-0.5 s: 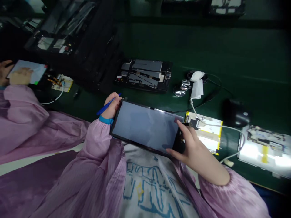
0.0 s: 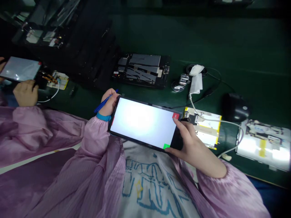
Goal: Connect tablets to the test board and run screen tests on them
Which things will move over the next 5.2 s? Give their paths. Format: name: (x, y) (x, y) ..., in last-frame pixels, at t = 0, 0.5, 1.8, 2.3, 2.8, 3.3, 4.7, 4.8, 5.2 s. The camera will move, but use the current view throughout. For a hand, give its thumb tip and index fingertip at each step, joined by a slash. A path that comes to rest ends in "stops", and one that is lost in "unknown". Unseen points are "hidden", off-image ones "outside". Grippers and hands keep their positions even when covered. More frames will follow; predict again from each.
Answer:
white USB cable: (227, 122) (227, 122) (227, 122) (227, 122) (201, 114) (202, 104) (225, 125) stops
left hand: (116, 92)/(114, 98) (118, 93)/(115, 100) (120, 95)/(115, 101) (120, 96)/(115, 101) (118, 94)/(113, 94) (118, 91)/(112, 91) (120, 91)/(112, 93) stops
right hand: (167, 146)/(175, 118) (152, 149)/(151, 138) (148, 147)/(140, 139) (147, 147)/(140, 140) (210, 117)/(206, 116) (204, 108)/(199, 107) (181, 128)/(176, 134) (182, 130)/(176, 132) (179, 136)/(175, 131)

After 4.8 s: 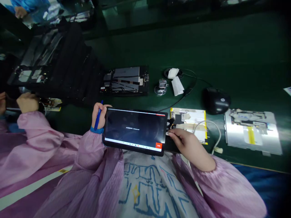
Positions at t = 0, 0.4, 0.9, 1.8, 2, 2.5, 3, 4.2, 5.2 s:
black USB adapter cable: (179, 101) (179, 101) (179, 101) (184, 92) (180, 101) (182, 105) (181, 105) (179, 109) (181, 100)
right hand: (170, 133)/(166, 135) (167, 140)/(164, 135) (168, 141)/(165, 137) (167, 105)/(165, 105) (177, 122)/(173, 120) (171, 135)/(170, 134) (171, 135)/(170, 138) (167, 139)/(166, 138) (128, 160)/(124, 144)

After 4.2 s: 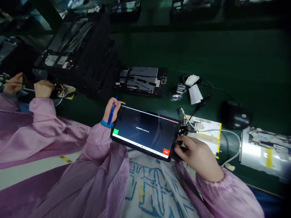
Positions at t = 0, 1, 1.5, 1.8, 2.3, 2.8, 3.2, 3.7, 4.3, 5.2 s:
black tablet screen assembly: (145, 132) (145, 131) (148, 132) (150, 133) (155, 135) (159, 135) (162, 133) (161, 134) (161, 132) (158, 134)
blue pen: (112, 112) (112, 113) (116, 113) (118, 114) (123, 115) (125, 115) (125, 114) (124, 114) stops
black USB adapter cable: (192, 116) (195, 108) stops
right hand: (177, 143)/(176, 142) (135, 157)/(133, 140) (154, 155)/(150, 147) (156, 156)/(152, 147) (178, 149)/(184, 129) (192, 124)/(189, 115) (196, 123)/(191, 117) (197, 122)/(191, 119) (200, 122)/(193, 118) (193, 147)/(208, 125)

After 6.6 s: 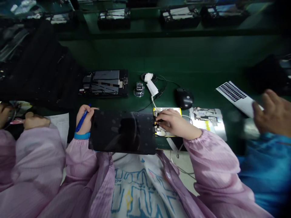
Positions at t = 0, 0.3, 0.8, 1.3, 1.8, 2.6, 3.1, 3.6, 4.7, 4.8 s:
black tablet screen assembly: (123, 131) (122, 132) (122, 132) (121, 133) (121, 132) (122, 133) (122, 134) (123, 135) (123, 137) (122, 138)
blue pen: (82, 120) (82, 119) (81, 122) (81, 120) (79, 121) (82, 123) (81, 127) (76, 136) (67, 170) (67, 163)
left hand: (95, 110)/(88, 112) (94, 110)/(88, 112) (93, 111)/(87, 113) (93, 111)/(87, 113) (93, 111)/(87, 113) (94, 113)/(88, 114) (95, 119)/(87, 120) (91, 122)/(82, 126) (74, 155)/(83, 150) (65, 159)/(89, 145)
right hand: (160, 124)/(155, 123) (159, 123)/(155, 121) (160, 125)/(155, 122) (160, 124)/(155, 122) (160, 126)/(158, 125) (160, 126)/(156, 124) (160, 127)/(156, 123) (163, 130)/(159, 127) (152, 140)/(154, 139) (142, 141)/(143, 136)

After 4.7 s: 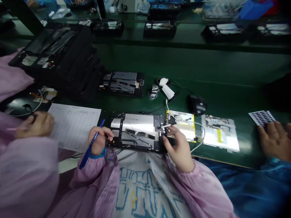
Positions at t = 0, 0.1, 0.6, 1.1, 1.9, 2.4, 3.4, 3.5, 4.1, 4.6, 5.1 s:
black tablet screen assembly: (136, 131) (136, 131) (139, 130) (139, 130) (139, 130) (139, 130) (161, 52) (152, 50) (119, 43) stops
black tablet screen assembly: (122, 83) (122, 83) (122, 83) (122, 83) (122, 83) (122, 83) (122, 83) (122, 83) (118, 89) (115, 85) (135, 141)
blue pen: (90, 147) (92, 141) (132, 136) (131, 134) (140, 139) (139, 138) (106, 125) (108, 126) (110, 130) (101, 131) (99, 146)
left hand: (98, 136)/(103, 134) (92, 136)/(109, 130) (150, 140)/(150, 141) (150, 133)/(144, 134) (157, 142)/(153, 144) (159, 144)/(153, 142) (110, 113)/(110, 114) (114, 113)/(114, 116) (116, 117)/(115, 119) (104, 119)/(104, 119) (105, 132)/(104, 133)
right hand: (164, 137)/(166, 136) (155, 136)/(156, 132) (158, 99)/(159, 88) (153, 108)/(151, 99) (164, 135)/(162, 134) (157, 144)/(156, 149) (181, 53)/(193, 44) (172, 46)/(179, 40) (126, 84)/(135, 80) (132, 71)/(139, 66) (159, 130)/(160, 123)

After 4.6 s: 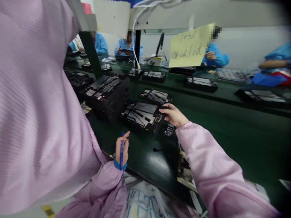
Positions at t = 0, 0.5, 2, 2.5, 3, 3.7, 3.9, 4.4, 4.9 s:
black tablet screen assembly: (142, 117) (150, 172) (146, 156) (142, 144) (151, 157) (157, 159) stops
blue pen: (122, 152) (116, 166) (117, 143) (116, 145) (113, 148) (153, 158) (192, 169) (185, 165) (184, 165)
left hand: (127, 142)/(126, 141) (125, 154)/(123, 154) (124, 136)/(120, 136) unknown
right hand: (158, 110)/(165, 107) (176, 170)/(177, 162) (169, 169)/(163, 171) (190, 154)/(170, 156) (182, 170)/(178, 167) (200, 165)/(194, 161) (199, 165)/(198, 160) (186, 171)/(188, 165) (188, 171)/(191, 165)

